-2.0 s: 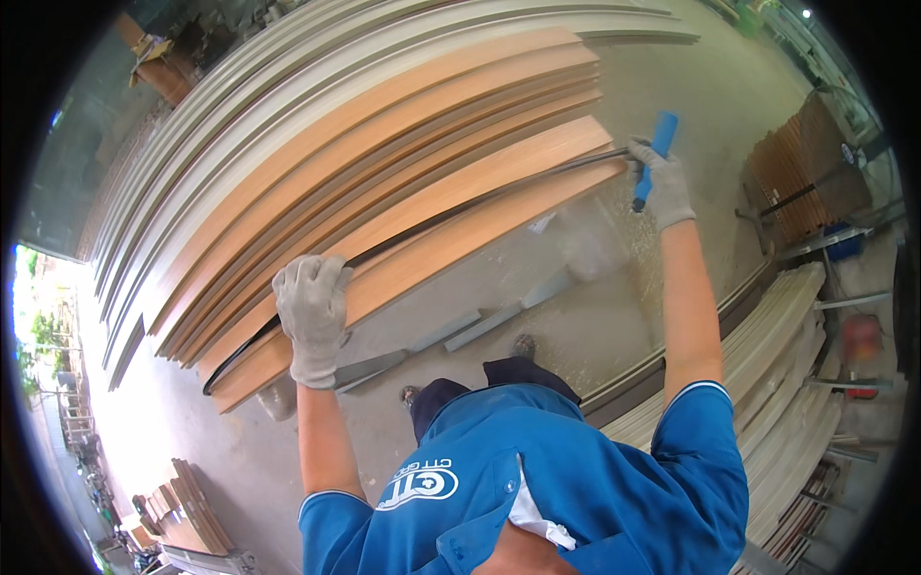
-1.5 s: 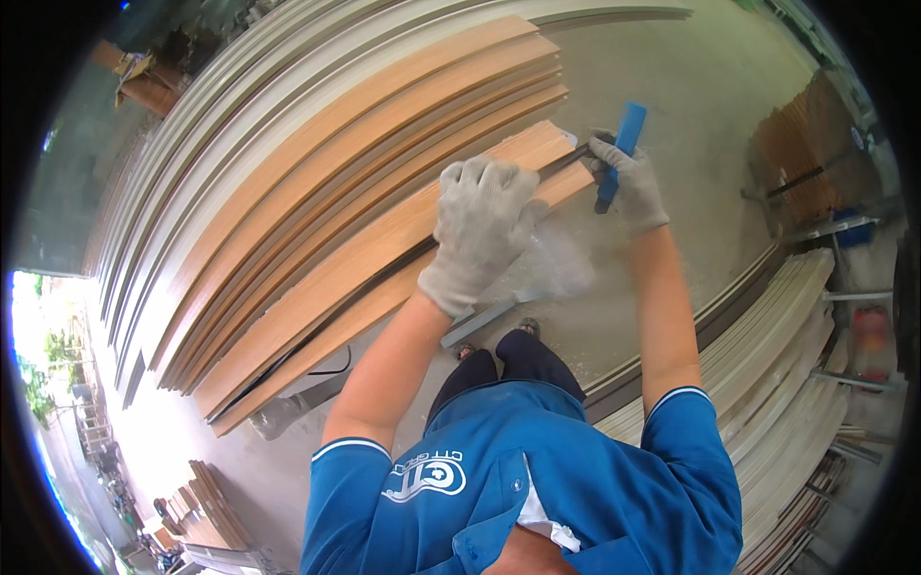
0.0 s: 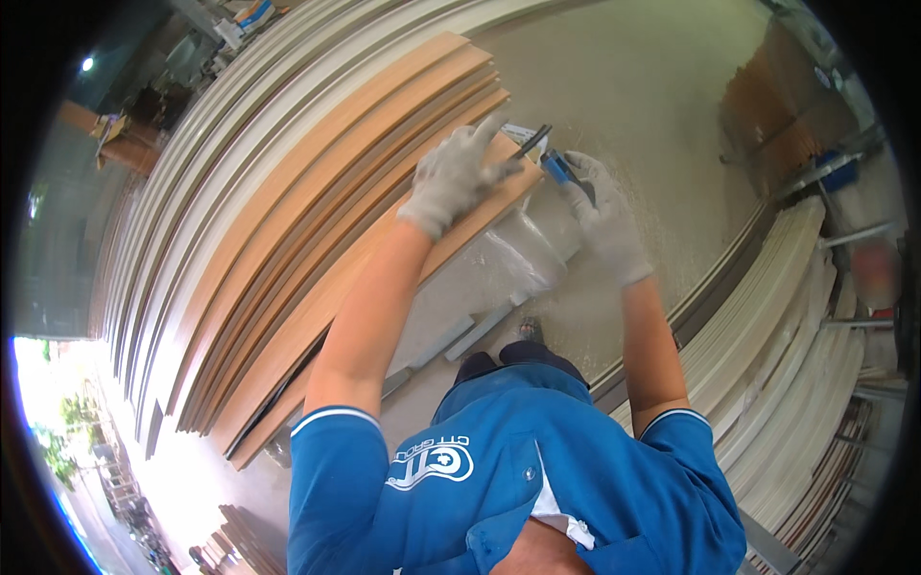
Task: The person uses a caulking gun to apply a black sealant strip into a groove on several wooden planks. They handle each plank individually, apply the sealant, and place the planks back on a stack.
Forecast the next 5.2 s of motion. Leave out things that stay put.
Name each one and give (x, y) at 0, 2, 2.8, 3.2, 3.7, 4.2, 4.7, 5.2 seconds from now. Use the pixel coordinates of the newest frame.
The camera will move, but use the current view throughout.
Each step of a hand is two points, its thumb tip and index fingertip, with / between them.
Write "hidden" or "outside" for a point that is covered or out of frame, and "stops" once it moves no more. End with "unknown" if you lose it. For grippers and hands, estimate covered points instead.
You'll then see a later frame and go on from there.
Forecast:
blue utility knife: (564, 172) (483, 218) (515, 189) (443, 245) (443, 238) (447, 236) (427, 264) (321, 364)
black rubber seal strip: (317, 345) (388, 295) (391, 293) (376, 319) (317, 371) (303, 373) (302, 388) (296, 382)
left hand: (516, 166)/(495, 141) (375, 328)/(368, 319) (382, 316)/(378, 308) (366, 335)/(359, 320) (289, 421)/(278, 411) (286, 414)/(277, 406) (295, 417)/(289, 407) (302, 410)/(298, 398)
right hand: (567, 185)/(570, 161) (488, 231)/(503, 203) (514, 200)/(525, 188) (439, 257)/(453, 233) (445, 248)/(455, 222) (448, 244)/(462, 228) (422, 272)/(439, 250) (332, 385)/(329, 360)

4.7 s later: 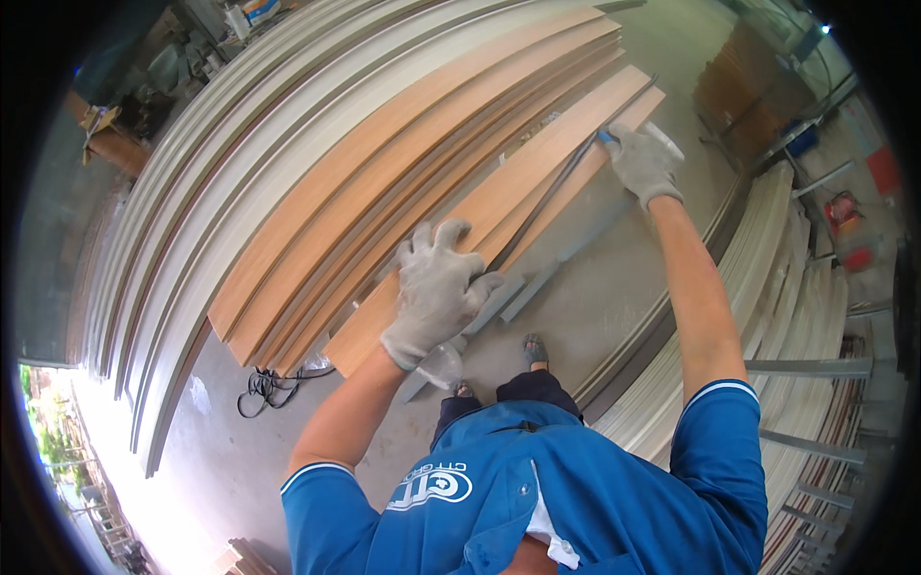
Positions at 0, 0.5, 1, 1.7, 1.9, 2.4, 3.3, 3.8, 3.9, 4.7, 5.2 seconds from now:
blue utility knife: (607, 139) (529, 215) (530, 227) (529, 223) (538, 221) (540, 218) (428, 333) (448, 344) (451, 333) (414, 431) (379, 428)
black rubber seal strip: (518, 234) (506, 231) (462, 277) (450, 296) (437, 308) (435, 294) (433, 293) (431, 296) (430, 295) (431, 296) (406, 315)
left hand: (497, 281)/(475, 280) (505, 273)/(487, 268) (429, 360)/(416, 331) (379, 420)/(381, 422) (383, 412)/(384, 418) (355, 376)/(340, 337) (363, 381)/(361, 326) (369, 380)/(363, 358) (369, 377)/(364, 362) (374, 409)/(372, 373) (351, 422)/(356, 389)
right hand: (609, 141)/(612, 132) (546, 235)/(539, 209) (538, 234)/(532, 207) (538, 231)/(536, 206) (546, 228)/(545, 203) (539, 222)/(547, 201) (433, 353)/(442, 328) (438, 352)/(454, 324) (444, 339)/(459, 313) (388, 428)/(416, 398) (399, 456)/(396, 425)

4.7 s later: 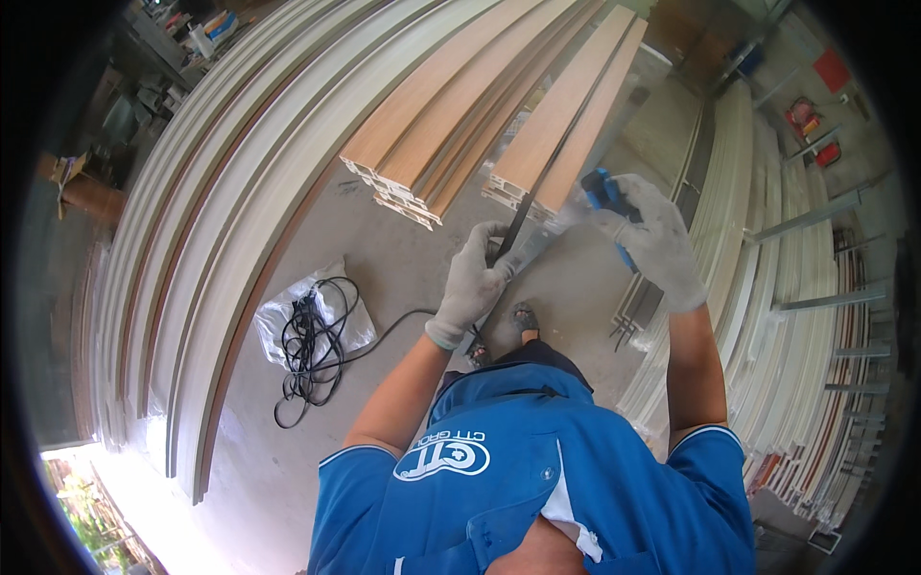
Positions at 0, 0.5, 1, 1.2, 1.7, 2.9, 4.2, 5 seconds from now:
blue utility knife: (612, 210) (544, 266) (552, 269) (542, 270) (623, 321) (634, 17) outside outside
grooved wood-tone plank: (573, 112) (573, 112) (573, 112) (573, 112) (573, 112) (572, 107) outside (368, 39)
black rubber seal strip: (576, 121) (578, 118) (575, 122) (575, 123) (576, 128) (605, 77) outside (369, 35)
long black rubber seal strip: (312, 345) (312, 345) (312, 345) (312, 345) (434, 326) (472, 399) (243, 319) (338, 376)
left hand: (526, 258)/(505, 234) (512, 270)/(510, 233) (490, 270)/(489, 277) (486, 275)/(489, 291) (447, 280)/(450, 289) (523, 244)/(512, 254) (203, 123)/(208, 148) (250, 165)/(256, 184)
right hand: (590, 214)/(602, 182) (571, 290)/(559, 257) (572, 296)/(573, 283) (559, 291)/(562, 275) (626, 330)/(630, 329) (624, 26)/(629, 34) outside outside

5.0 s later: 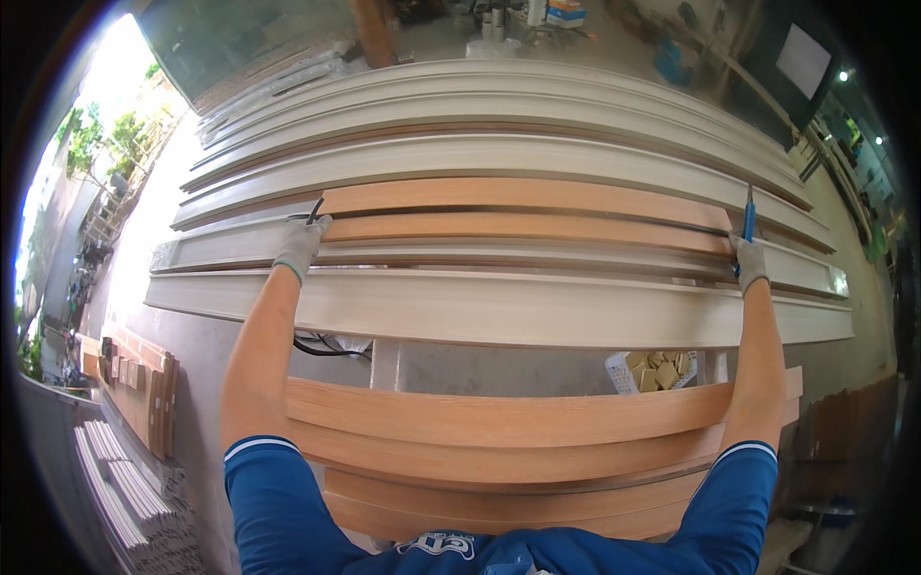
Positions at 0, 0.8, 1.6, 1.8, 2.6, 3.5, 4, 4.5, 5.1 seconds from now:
blue utility knife: (748, 221) (779, 373) (725, 495) (709, 503) (724, 521) (749, 510) (762, 449) (753, 456) (749, 455)
grooved wood-tone plank: (518, 517) (518, 517) (555, 452) (553, 442) (535, 444) (496, 452) stops
long black rubber seal strip: (305, 345) (235, 415) (344, 416) (324, 418) (366, 378) (533, 481) (589, 462) (592, 469) (596, 474)
left hand: (329, 216)/(320, 234) (181, 401)/(197, 379) (434, 465)/(438, 446) (429, 467)/(431, 450) (382, 451)/(385, 442) (646, 520)/(654, 511) (706, 484)/(706, 476) (698, 525)/(716, 487) (703, 517)/(721, 487)
right hand: (730, 228)/(731, 240) (784, 376)/(765, 363) (702, 489)/(704, 481) (694, 501)/(706, 483) (696, 517)/(698, 509) (712, 519)/(714, 510) (744, 464)/(741, 463) (736, 470)/(731, 472) (733, 472)/(728, 476)

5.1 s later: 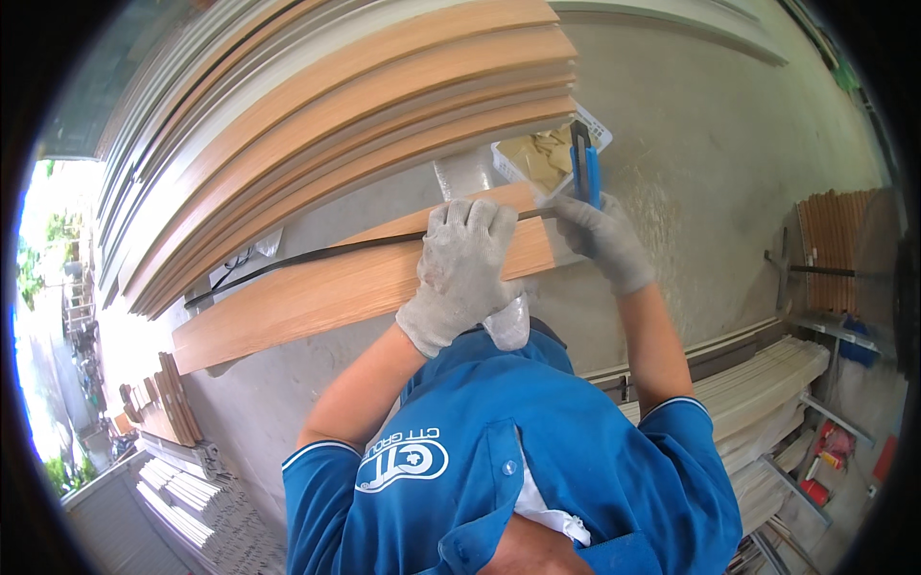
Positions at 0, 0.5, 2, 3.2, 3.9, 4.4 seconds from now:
blue utility knife: (584, 170) (626, 171) (528, 185) (492, 203) (330, 251) (326, 252)
long black rubber seal strip: (360, 246) (370, 243) (355, 267) (329, 273) (286, 286) (243, 295)
left hand: (528, 279)/(516, 216) (536, 271)/(538, 208) (304, 282)/(298, 284) (252, 299)/(248, 294) (266, 284)/(262, 289) (213, 304)/(209, 300)
right hand: (561, 199)/(564, 211) (622, 174)/(605, 170) (541, 194)/(528, 169) (502, 212)/(488, 194) (327, 263)/(319, 250) (330, 259)/(329, 244)

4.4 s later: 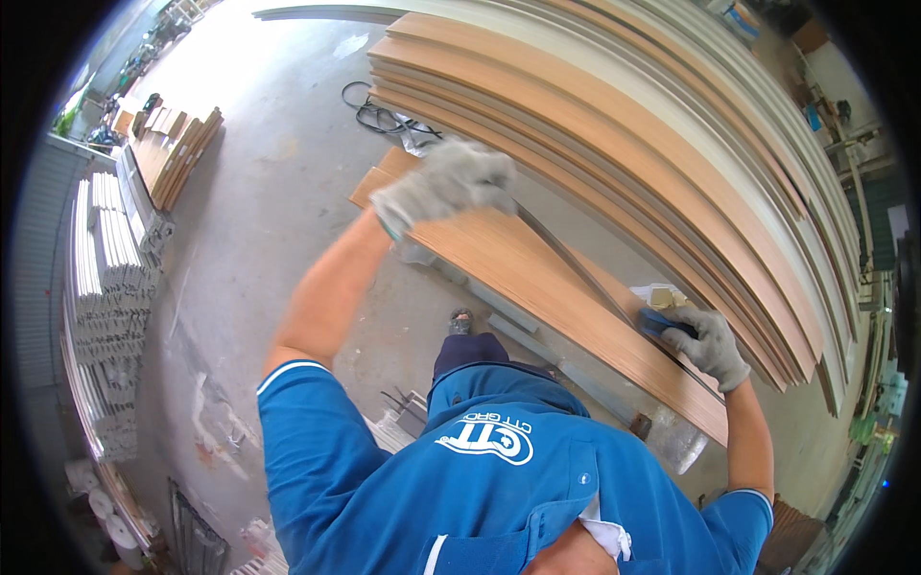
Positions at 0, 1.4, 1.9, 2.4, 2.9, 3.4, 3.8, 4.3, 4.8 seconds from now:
blue utility knife: (663, 325) (482, 194) (462, 181) (458, 183) (445, 172) (447, 173) (466, 164) (505, 233) (438, 151)
long black rubber seal strip: (561, 252) (448, 206) (466, 213) (473, 215) (476, 217) (482, 222) (471, 218) (422, 181) (422, 181)
left hand: (507, 206)/(498, 193) (389, 151)/(398, 162) (395, 151)/(402, 163) (395, 175)/(404, 175) (395, 172)/(402, 177) (398, 174)/(404, 179) (396, 174)/(403, 175) (491, 242)/(491, 223) (378, 178)/(406, 190)
right hand: (671, 338)/(666, 321) (476, 198)/(477, 188) (461, 189)/(466, 179) (459, 191)/(466, 181) (442, 178)/(448, 168) (440, 177)/(446, 167) (466, 178)/(473, 160) (521, 248)/(538, 203) (389, 168)/(429, 141)

